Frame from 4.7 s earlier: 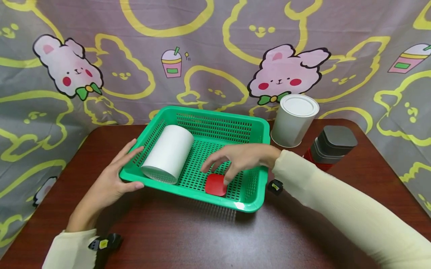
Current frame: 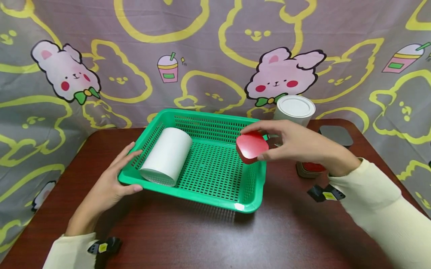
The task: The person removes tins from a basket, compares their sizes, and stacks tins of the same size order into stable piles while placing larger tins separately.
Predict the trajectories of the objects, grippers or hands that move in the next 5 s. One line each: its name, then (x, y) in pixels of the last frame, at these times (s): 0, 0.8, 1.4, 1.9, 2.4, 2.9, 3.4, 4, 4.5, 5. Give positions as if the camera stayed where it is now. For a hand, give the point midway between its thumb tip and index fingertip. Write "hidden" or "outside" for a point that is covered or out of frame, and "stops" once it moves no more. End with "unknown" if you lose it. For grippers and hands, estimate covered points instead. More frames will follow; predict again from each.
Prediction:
red square tin: (252, 146) (314, 128) (340, 128) (344, 127) stops
right hand: (249, 146) (314, 124) (339, 122) (344, 122) (345, 122) (345, 121) (346, 121) (358, 109) (346, 106) (286, 122)

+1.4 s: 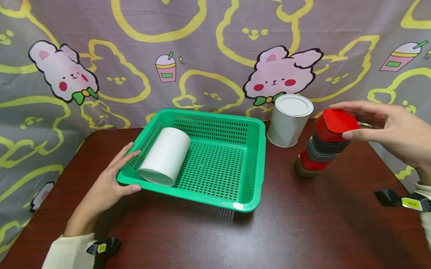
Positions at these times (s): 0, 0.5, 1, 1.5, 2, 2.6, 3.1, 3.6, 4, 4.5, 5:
right hand: (337, 121) (342, 120) (343, 120) (343, 120) (344, 119) (356, 107) (343, 104) (284, 120) (215, 127) (177, 133) (161, 139)

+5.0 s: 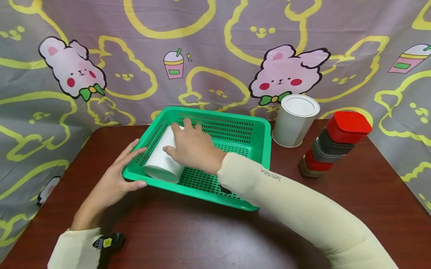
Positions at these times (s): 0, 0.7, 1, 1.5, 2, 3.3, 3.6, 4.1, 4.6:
large white cylindrical tin: (168, 153) (170, 154) (173, 153) (184, 151) (188, 149) (194, 146) (194, 145) (190, 132) (207, 112)
right hand: (167, 136) (153, 144) (156, 143) (164, 141) (166, 142) (172, 143) (170, 144) (164, 131) (177, 110)

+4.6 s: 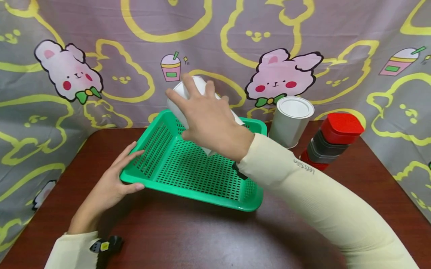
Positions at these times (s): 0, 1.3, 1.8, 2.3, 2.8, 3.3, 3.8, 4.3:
large white cylindrical tin: (203, 114) (343, 54) (374, 57) (369, 80) (348, 108) (339, 117) (339, 117) (343, 118)
right hand: (174, 113) (325, 38) (359, 40) (357, 66) (341, 96) (333, 108) (336, 113) (343, 115)

